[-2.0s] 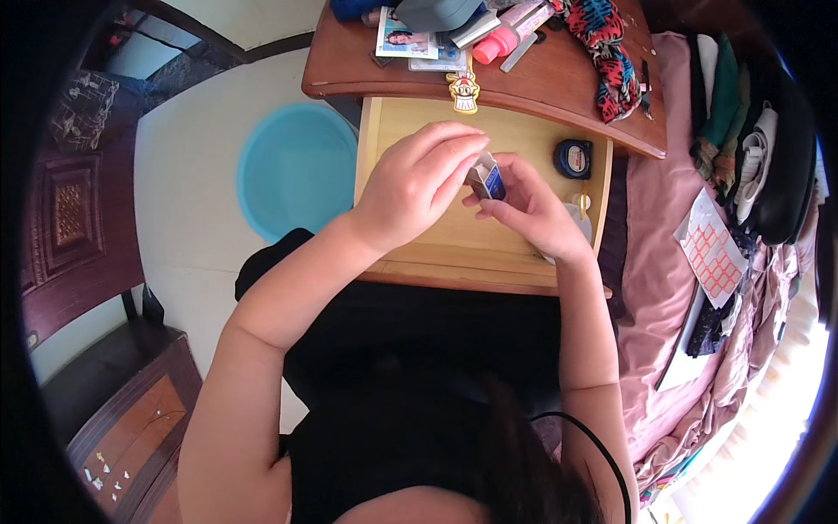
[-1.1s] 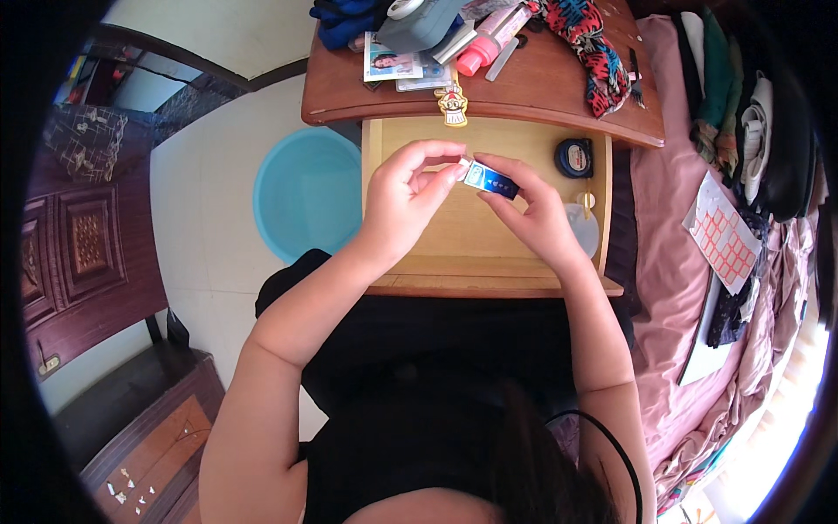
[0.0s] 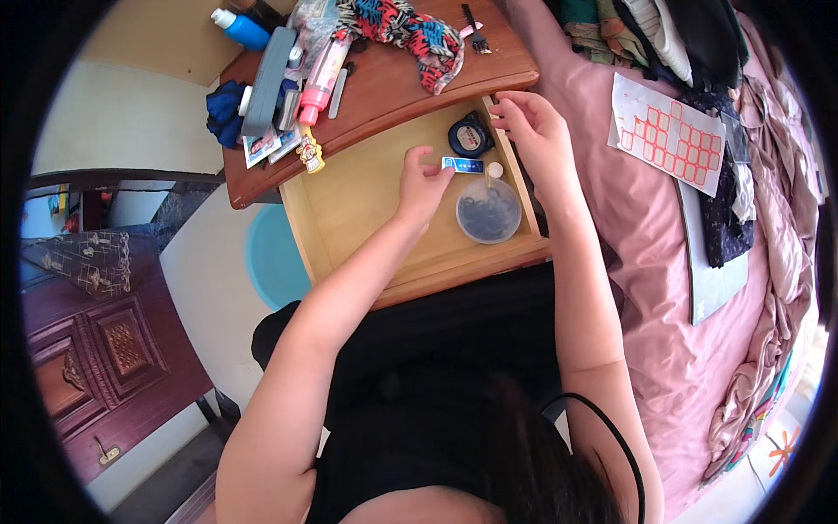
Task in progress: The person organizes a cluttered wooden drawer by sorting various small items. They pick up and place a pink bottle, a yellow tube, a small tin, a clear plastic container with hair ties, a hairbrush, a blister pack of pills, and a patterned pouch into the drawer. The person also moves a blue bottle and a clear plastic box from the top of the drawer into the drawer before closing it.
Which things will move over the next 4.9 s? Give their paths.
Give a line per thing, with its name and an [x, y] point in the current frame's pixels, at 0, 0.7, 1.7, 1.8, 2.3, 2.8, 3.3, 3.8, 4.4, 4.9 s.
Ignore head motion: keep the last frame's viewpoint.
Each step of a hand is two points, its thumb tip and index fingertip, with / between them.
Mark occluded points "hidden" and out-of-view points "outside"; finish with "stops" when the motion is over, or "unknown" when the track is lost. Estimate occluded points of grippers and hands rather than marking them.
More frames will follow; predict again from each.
pink bottle: [323, 79] [323, 79] [329, 53] [319, 67] [324, 157] [326, 167] [326, 166] [326, 166] [323, 167] [310, 169]
left hand: [451, 169]/[437, 158] [462, 162]/[451, 158] [330, 81]/[304, 77] [318, 80]/[295, 78] [281, 149]/[268, 99] [286, 160]/[314, 123] [297, 168]/[319, 129] [310, 177]/[313, 124] [311, 181]/[313, 124] [299, 168]/[303, 132]
right hand: [504, 103]/[498, 99] [504, 106]/[498, 100] [447, 128]/[446, 122] [442, 129]/[441, 123] [405, 172]/[380, 141] [368, 220]/[367, 169] [354, 232]/[368, 176] [361, 222]/[354, 188] [363, 220]/[352, 195] [354, 224]/[343, 180]

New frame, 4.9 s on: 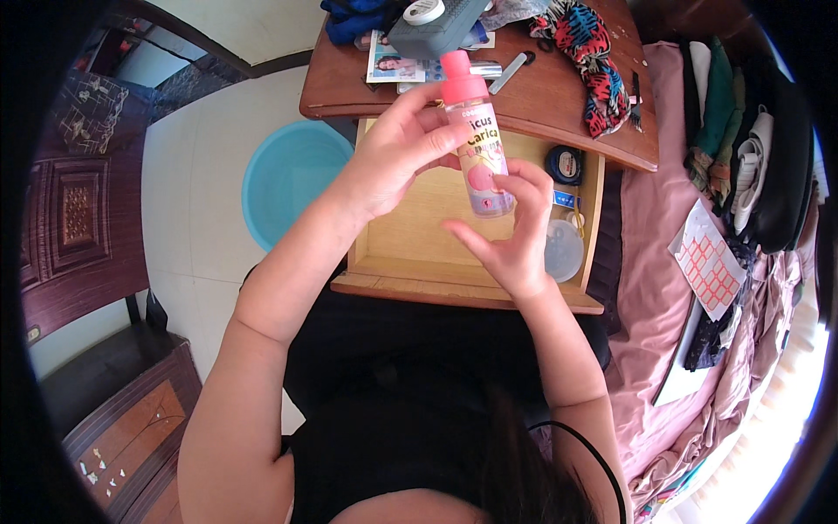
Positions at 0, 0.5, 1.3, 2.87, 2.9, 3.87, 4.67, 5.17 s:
pink bottle: [477, 136] [477, 132] [452, 160] [484, 257] stops
spoon with yellow cartoon handle: [451, 107] [451, 107] [451, 107] [451, 107] [451, 107] [452, 74] [469, 73] [480, 63]
left hand: [462, 127]/[465, 87] [426, 107]/[434, 124] [441, 170]/[453, 110] [455, 255]/[467, 247] [455, 253]/[468, 247] [432, 103]/[444, 69] [433, 112]/[450, 79] [463, 128]/[478, 76]
right hand: [462, 211]/[498, 169] [509, 174]/[489, 145] [465, 212]/[473, 162] [502, 195]/[499, 185] [499, 198]/[497, 187] [515, 167]/[500, 165] [512, 145]/[488, 112] [519, 145]/[495, 113]

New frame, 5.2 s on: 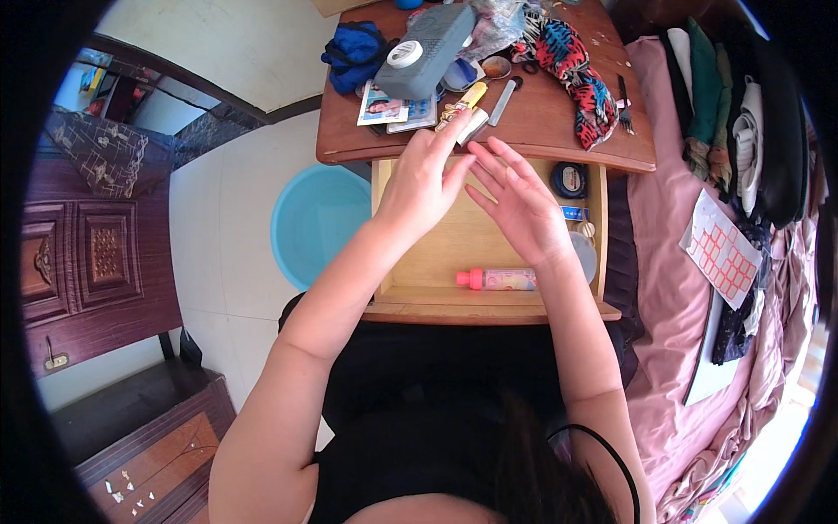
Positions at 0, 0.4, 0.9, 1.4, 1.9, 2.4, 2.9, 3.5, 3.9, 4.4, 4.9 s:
shiny metal cylinder: [473, 126] [472, 125] [500, 173] [503, 190] [498, 167] [529, 247] [527, 231] [541, 220] [555, 223] stops
grey nail file: [501, 102] [501, 102] [501, 102] [501, 102] [501, 102] [501, 102] [501, 102] [501, 102] [501, 102] [504, 95] [528, 181]
clear round plastic lid: [580, 257] [580, 257] [580, 257] [580, 257] [580, 257] [580, 257] [570, 262] stops
left hand: [465, 159]/[470, 110] [466, 151]/[463, 119] [499, 190]/[500, 160] [498, 203]/[507, 173] [485, 187]/[485, 154] [516, 252]/[512, 240] [519, 235]/[519, 220] [538, 227]/[533, 213] [538, 226]/[539, 215] [493, 111]/[481, 102] [511, 189]/[513, 195]
right hand: [516, 169]/[492, 141] [519, 169]/[496, 141] [524, 166]/[496, 154] [525, 178]/[484, 168] [518, 185]/[519, 144] [562, 212]/[560, 212] [572, 240]/[564, 228] [597, 223]/[593, 210] [590, 221]/[584, 213] [570, 213]/[571, 207] [588, 192]/[583, 184]

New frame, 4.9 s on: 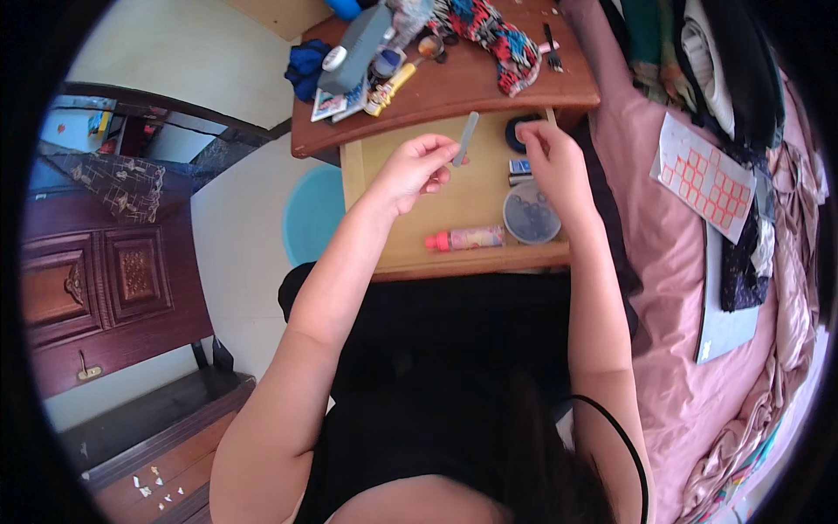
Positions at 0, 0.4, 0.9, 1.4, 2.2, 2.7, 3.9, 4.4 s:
spoon with yellow cartoon handle: [399, 77] [399, 77] [399, 77] [399, 77] [409, 78] [408, 79] [435, 149] [558, 106]
grey nail file: [465, 138] [491, 185] [532, 155] [532, 154] hidden hidden hidden hidden
black hair tie: [440, 56] [440, 56] [440, 56] [440, 56] [440, 56] [440, 56] [440, 56] [464, 222]
left hand: [454, 150]/[459, 155] [478, 186]/[476, 191] [515, 157]/[513, 156] [513, 160]/[514, 158] [403, 110]/[395, 97] [417, 103]/[399, 99] [445, 179]/[448, 165] [458, 223]/[460, 219]
right hand: [527, 135]/[523, 130] [538, 130]/[532, 124] [559, 126]/[552, 118] [550, 132]/[543, 125] [510, 143]/[508, 137] [505, 146]/[503, 140] [449, 157]/[440, 153] [562, 109]/[555, 102]

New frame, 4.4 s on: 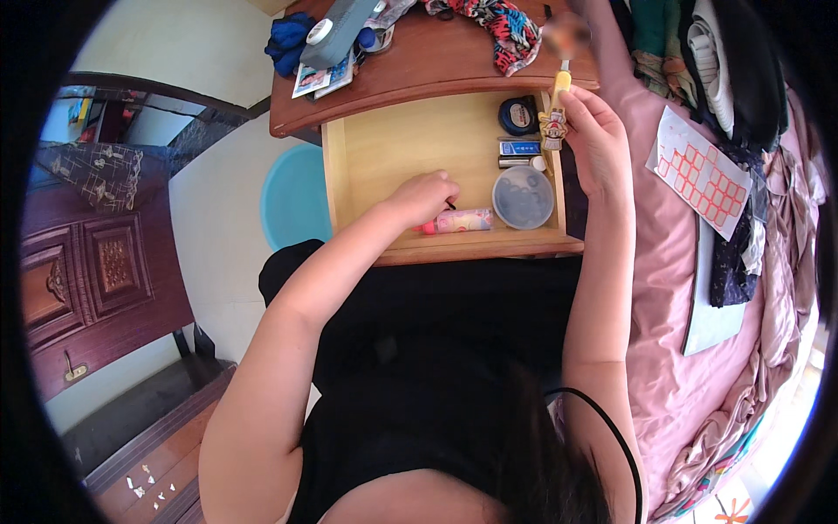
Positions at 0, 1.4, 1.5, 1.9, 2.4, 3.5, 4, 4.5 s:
spoon with yellow cartoon handle: [560, 92] [397, 64] [400, 61] stops
clear round tub of hair ties: [522, 198] [522, 198] [522, 198] [522, 198] [525, 187] [502, 125] [547, 104] [520, 112]
clear round plastic lid: [522, 198] [522, 198] [522, 198] [522, 198] [526, 184] [479, 120] [433, 172] [458, 181]
black hair tie: [450, 204] [429, 58] stops
left hand: [445, 206]/[446, 202] [407, 85]/[395, 81] [406, 80]/[391, 76] [494, 199]/[508, 165] [505, 216]/[538, 153] [492, 98]/[458, 89] [410, 137]/[449, 154] [430, 69]/[429, 64]
right hand: [564, 95]/[556, 86] [527, 96]/[518, 91] [541, 95]/[530, 92] [576, 93]/[566, 88] [578, 95]/[567, 91] [544, 109]/[514, 82] [588, 105]/[525, 79] [568, 107]/[519, 94]

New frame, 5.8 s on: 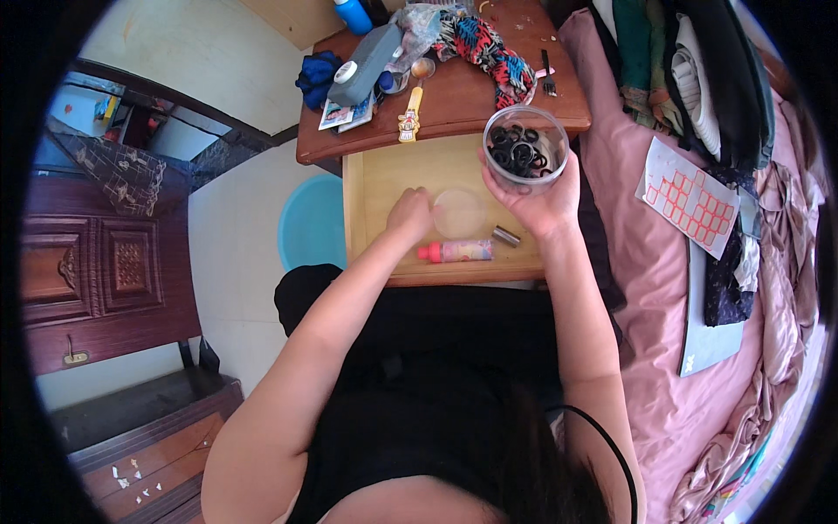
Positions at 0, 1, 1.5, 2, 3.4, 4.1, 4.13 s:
clear round tub of hair ties: [525, 148] [497, 161] [501, 165] [500, 153] [487, 155] stops
clear round plastic lid: [458, 214] [467, 138] [450, 137] [468, 133] stops
left hand: [437, 206]/[426, 204] [450, 177]/[445, 152] [417, 146]/[426, 137] [402, 87]/[402, 80] [401, 79]/[407, 70] [414, 75]/[427, 72] [417, 80]/[431, 75]
right hand: [558, 141]/[515, 130] [537, 145]/[492, 143] [538, 139]/[483, 133] [538, 139]/[493, 131] [530, 139]/[483, 138] [530, 140]/[489, 131] [529, 139]/[488, 131]

